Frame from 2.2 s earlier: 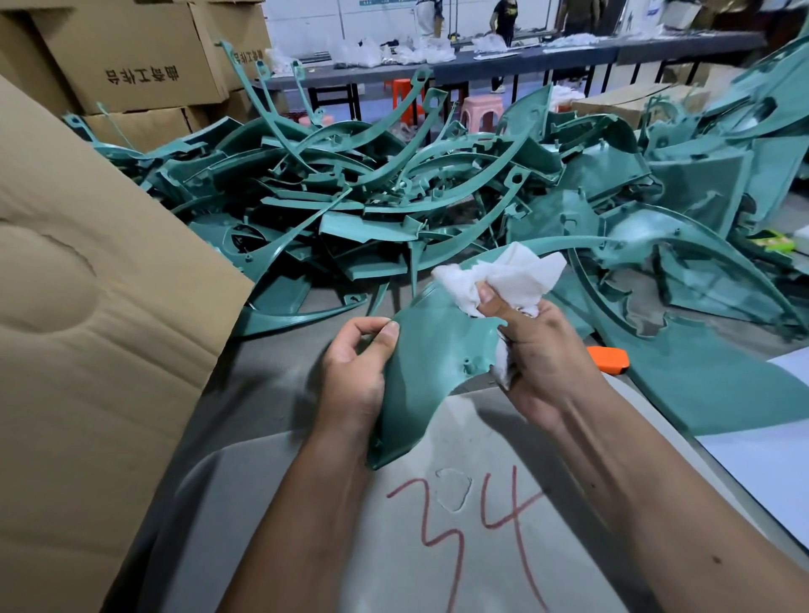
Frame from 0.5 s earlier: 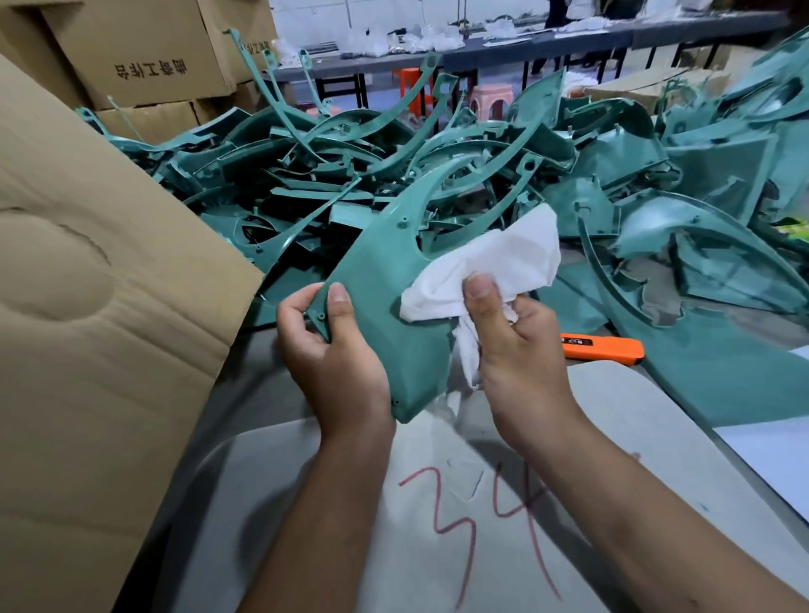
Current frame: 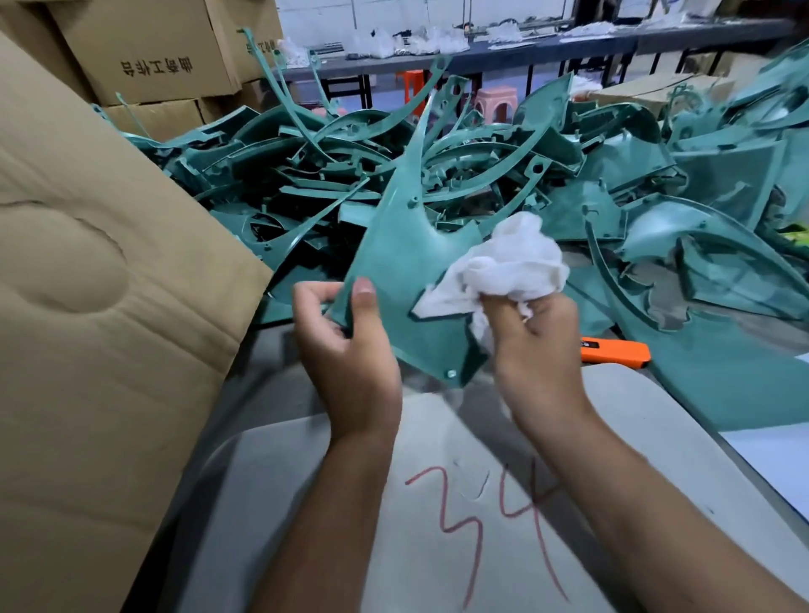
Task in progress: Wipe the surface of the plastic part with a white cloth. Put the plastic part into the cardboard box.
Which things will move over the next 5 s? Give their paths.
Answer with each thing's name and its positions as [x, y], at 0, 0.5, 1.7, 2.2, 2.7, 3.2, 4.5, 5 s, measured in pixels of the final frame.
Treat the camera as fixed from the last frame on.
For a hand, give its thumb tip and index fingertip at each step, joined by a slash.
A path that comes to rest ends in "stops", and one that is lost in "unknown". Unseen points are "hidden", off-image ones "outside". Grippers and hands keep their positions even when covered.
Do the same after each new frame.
green plastic part with long curved arm: [411, 272] [377, 287] [447, 255] [428, 252] [436, 251] [384, 279] [396, 106] hidden
white cloth: [499, 272] [499, 285] [502, 304] [465, 324] [466, 353] [442, 450] stops
left hand: [355, 279]/[350, 298] [346, 261]/[355, 252] [441, 290]/[445, 269] [415, 280]/[411, 259] [427, 286]/[433, 273] [328, 264]/[319, 263] outside unknown
right hand: [478, 282]/[468, 298] [486, 287]/[476, 316] [499, 278]/[470, 279] [467, 299]/[442, 302] [475, 294]/[483, 356] [457, 325]/[446, 399] [505, 150]/[481, 147] unknown

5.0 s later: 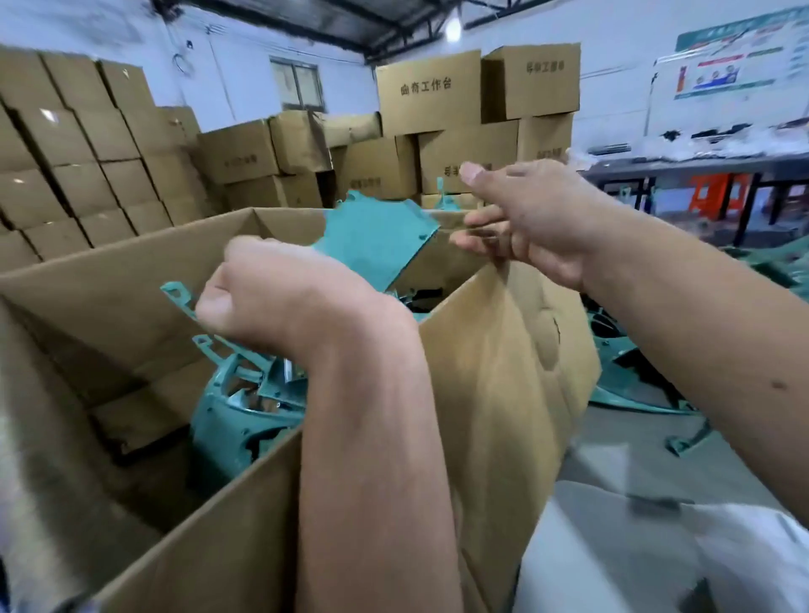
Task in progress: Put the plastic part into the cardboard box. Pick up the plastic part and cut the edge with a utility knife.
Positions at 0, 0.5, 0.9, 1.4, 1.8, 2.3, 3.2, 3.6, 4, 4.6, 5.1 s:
green plastic part with long curved arm: [375, 238] [378, 306] hidden hidden hidden hidden hidden hidden hidden hidden hidden
green plastic part with long curved arm: [691, 287] [691, 287] [691, 287] [690, 272] [730, 280] outside [683, 373] [680, 372] [716, 382] [729, 399] [725, 398]
right hand: [460, 170]/[464, 192] [616, 319]/[612, 330] [774, 321]/[780, 320] [670, 282]/[694, 243] [732, 297]/[731, 283] outside outside outside/[808, 477] outside outside outside

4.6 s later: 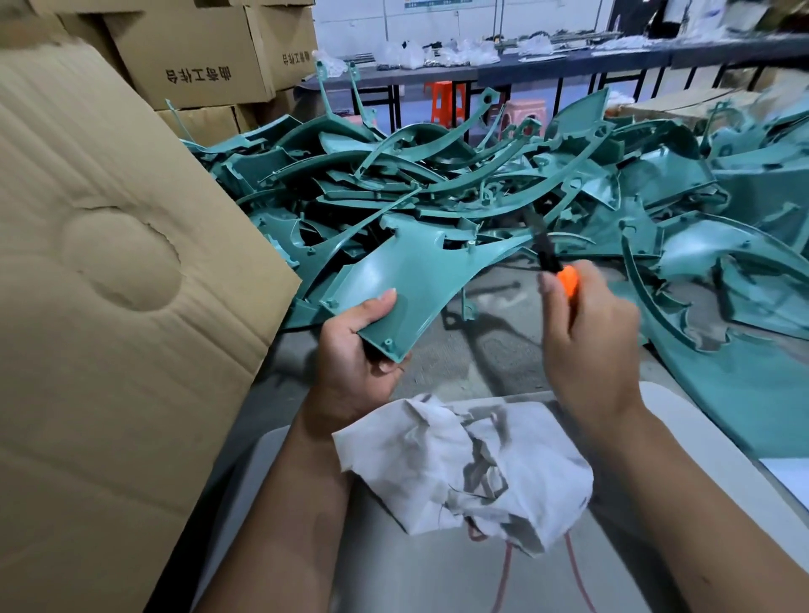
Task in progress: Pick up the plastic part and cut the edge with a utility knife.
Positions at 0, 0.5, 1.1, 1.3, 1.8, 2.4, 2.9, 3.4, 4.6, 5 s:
green plastic part with long curved arm: [404, 281] [410, 280] [392, 281] [376, 285] [404, 287] [414, 285] [424, 286] [423, 299] [422, 341] [440, 346]
orange utility knife: [565, 278] [528, 291] [568, 276] [612, 275] [482, 333] [482, 336] [604, 268] [622, 284] [576, 310] [562, 317]
left hand: [400, 296]/[410, 306] [399, 298]/[406, 287] [378, 303]/[388, 294] [366, 308]/[372, 296] [411, 298]/[407, 281] [410, 301]/[421, 306] [407, 306]/[423, 292] [413, 312]/[415, 293] [380, 316]/[393, 326] [398, 325]/[412, 334]
right hand: [548, 274]/[543, 307] [512, 290]/[532, 321] [551, 271]/[551, 313] [603, 258]/[587, 304] [465, 333]/[488, 354] [464, 332]/[487, 360] [583, 259]/[580, 306] [620, 259]/[611, 276] [578, 320]/[574, 284] [573, 329]/[562, 300]

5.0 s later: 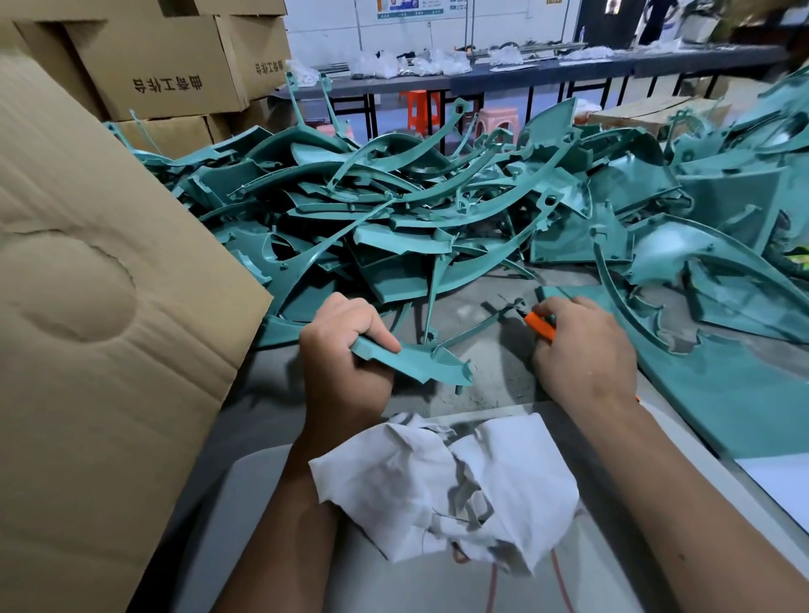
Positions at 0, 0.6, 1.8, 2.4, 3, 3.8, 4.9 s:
green plastic part with long curved arm: [417, 361] [417, 361] [405, 352] [386, 365] [380, 364] [377, 362] [374, 346]
orange utility knife: [540, 325] [492, 350] [555, 318] [484, 361] [474, 369] [477, 342] [480, 329]
left hand: [374, 341]/[388, 351] [375, 338]/[387, 352] [361, 339]/[373, 345] [366, 345]/[365, 354] [364, 341]/[363, 351] [336, 354]/[358, 353] [324, 338]/[320, 336]
right hand: [551, 336]/[539, 308] [499, 362]/[489, 352] [557, 328]/[547, 292] [495, 372]/[473, 359] [487, 376]/[459, 368] [486, 353]/[458, 329] [485, 323]/[469, 306]

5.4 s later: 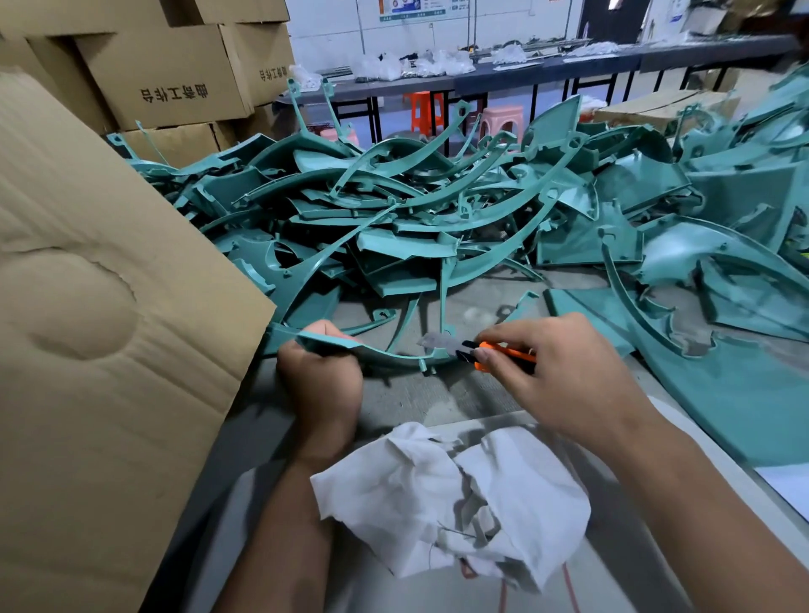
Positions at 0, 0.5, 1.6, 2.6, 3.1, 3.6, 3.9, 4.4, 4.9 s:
green plastic part with long curved arm: [386, 358] [381, 351] [382, 359] [400, 327] [347, 273] [387, 321] [403, 329] [404, 318] [419, 312]
orange utility knife: [487, 355] [510, 317] [468, 359] [583, 278] [587, 274] [471, 330] [489, 327] [468, 331] [509, 311]
left hand: [328, 358]/[342, 357] [324, 350]/[345, 349] [334, 348]/[349, 353] [398, 342]/[389, 322] [344, 303]/[337, 285] [371, 329]/[379, 313] [390, 335]/[394, 328] [406, 327]/[407, 320] [420, 329]/[413, 306]
right hand: [478, 344]/[473, 348] [508, 308]/[500, 300] [459, 350]/[459, 354] [589, 268]/[577, 267] [588, 271]/[572, 296] [462, 329]/[478, 357] [478, 323]/[495, 353] [461, 330]/[483, 359] [495, 304]/[516, 344]

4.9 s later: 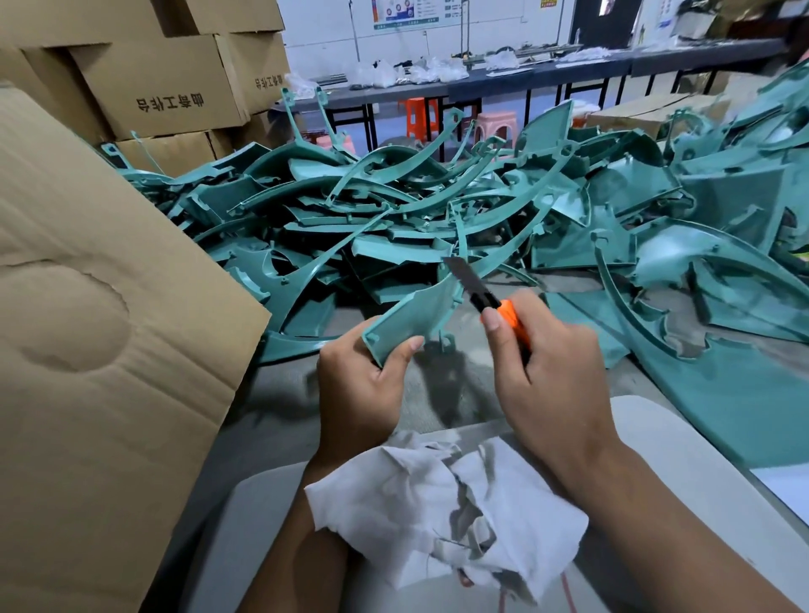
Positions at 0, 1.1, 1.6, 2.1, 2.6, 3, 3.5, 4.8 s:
green plastic part with long curved arm: [415, 319] [424, 297] [454, 332] [414, 357] [405, 370] [399, 369] [390, 372] [422, 348]
orange utility knife: [503, 316] [538, 331] [566, 305] [580, 286] [598, 286] [593, 284] [597, 290] [560, 298]
left hand: [416, 335]/[408, 313] [439, 335]/[419, 294] [429, 336]/[429, 320] [384, 356]/[395, 337] [370, 362]/[393, 337] [361, 364]/[386, 335] [356, 366]/[380, 335] [391, 345]/[400, 323]
right hand: [489, 309]/[511, 349] [502, 302]/[518, 310] [542, 272]/[529, 302] [572, 286]/[565, 301] [588, 284]/[584, 295] [587, 283]/[582, 288] [576, 278]/[581, 301] [535, 280]/[538, 308]

